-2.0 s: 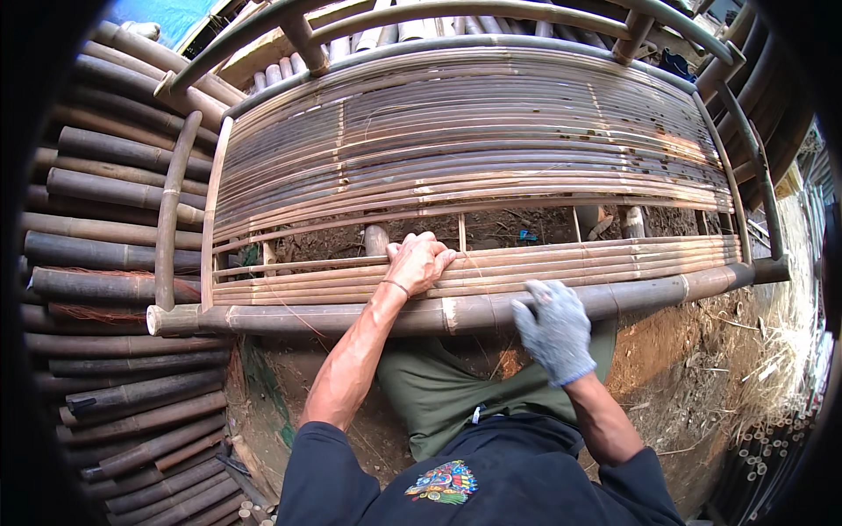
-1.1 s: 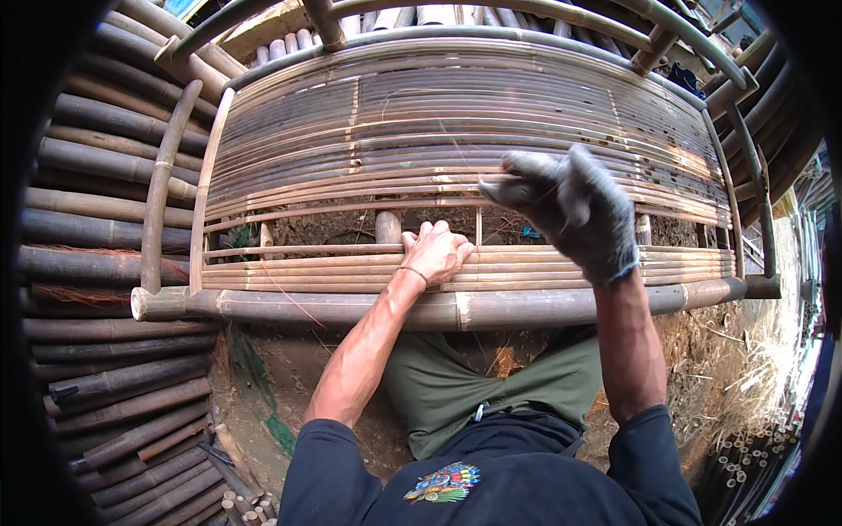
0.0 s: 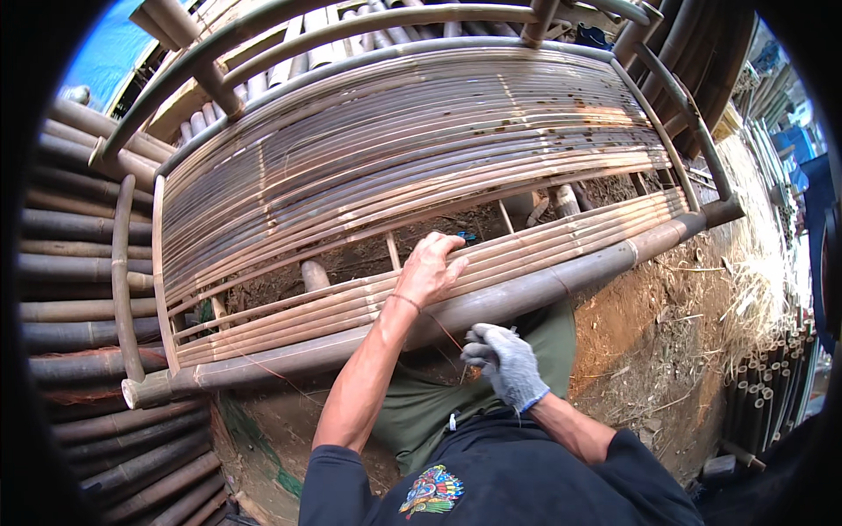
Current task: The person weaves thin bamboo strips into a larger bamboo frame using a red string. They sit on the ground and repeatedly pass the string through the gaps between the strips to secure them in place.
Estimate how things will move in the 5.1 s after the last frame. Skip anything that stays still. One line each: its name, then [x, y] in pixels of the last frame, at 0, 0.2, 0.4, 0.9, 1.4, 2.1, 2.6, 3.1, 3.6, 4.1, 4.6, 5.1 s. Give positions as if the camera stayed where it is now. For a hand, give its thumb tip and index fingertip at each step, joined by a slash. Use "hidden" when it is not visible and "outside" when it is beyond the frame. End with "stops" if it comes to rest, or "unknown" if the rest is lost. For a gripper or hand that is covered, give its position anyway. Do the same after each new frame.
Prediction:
thin red string: [454, 342] [493, 340] [513, 332] [514, 325] hidden hidden hidden hidden hidden hidden hidden hidden
thin red string: [283, 377] [283, 377] hidden hidden hidden hidden hidden [238, 284] [272, 297] [232, 296] [243, 314] [345, 351]
left hand: [461, 261]/[456, 243] [473, 261]/[465, 247] [482, 285]/[470, 249] [489, 290]/[479, 275] [446, 272]/[425, 257] [208, 316]/[205, 309] [221, 325]/[217, 313] [224, 303]/[233, 302] [242, 308]/[248, 307] [217, 317]/[222, 312] [225, 322]/[229, 318] [236, 317]/[243, 317]
right hand: [493, 331]/[480, 333] [575, 339]/[567, 350] [606, 345]/[597, 352] [585, 335]/[580, 338] [583, 316]/[578, 294] [256, 370]/[268, 354] [244, 387]/[257, 386] [280, 265]/[294, 269] [272, 302]/[277, 301] [222, 354]/[228, 350] [231, 335]/[236, 326] [406, 455]/[420, 451]

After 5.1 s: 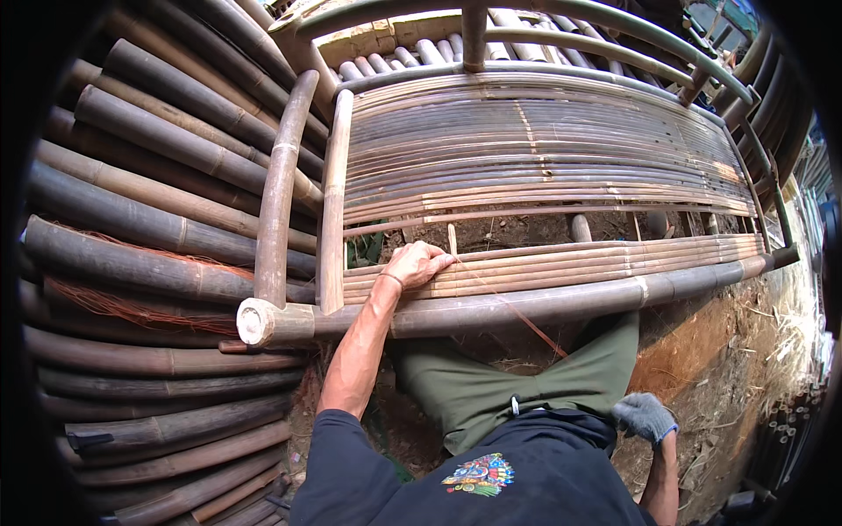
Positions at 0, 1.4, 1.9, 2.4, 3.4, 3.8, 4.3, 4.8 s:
thin red string: [526, 322] [471, 223] hidden hidden hidden hidden hidden [444, 235]
thin bamboo strip: [634, 208] [634, 208] [634, 208] [634, 208] [636, 231] stops
left hand: [452, 259]/[446, 263] [448, 262]/[447, 266] [451, 267]/[451, 270] [498, 253]/[499, 242] [520, 243]/[507, 242] [525, 245]/[517, 247] [543, 260]/[550, 236] [412, 248]/[421, 243]
right hand: [613, 408]/[616, 408] [544, 185]/[537, 204] [494, 346]/[481, 328] [570, 291]/[569, 281] [580, 221]/[584, 228] [580, 224]/[582, 233] [661, 251]/[652, 257] [529, 233]/[535, 236]

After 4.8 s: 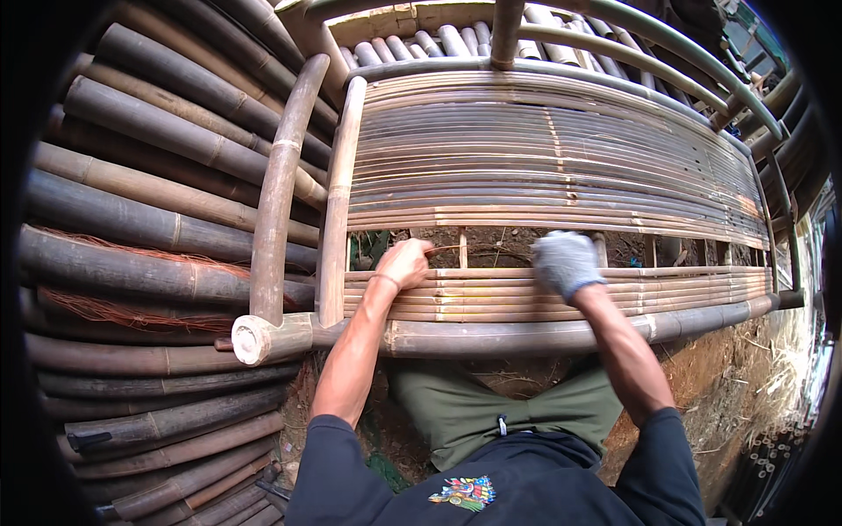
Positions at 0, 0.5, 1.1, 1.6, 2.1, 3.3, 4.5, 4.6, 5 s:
thin red string: hidden hidden hidden hidden hidden hidden [687, 305] [683, 287] [616, 252]
thin red string: [454, 247] [458, 242] [583, 367] [511, 373] [491, 264] hidden hidden hidden hidden
left hand: [419, 258]/[428, 253] [451, 264]/[446, 265] [547, 385]/[546, 373] [432, 216]/[433, 222] [454, 263]/[437, 276] [451, 277]/[448, 277] [682, 307]/[685, 306] [666, 270]/[668, 267] [605, 246]/[603, 244]
right hand: [544, 255]/[549, 257] [481, 266]/[481, 241] [640, 370]/[636, 354] [501, 298]/[502, 293] [533, 268]/[521, 273] [516, 345]/[511, 331] [684, 325]/[687, 300] [696, 309]/[691, 308] [633, 250]/[631, 248]

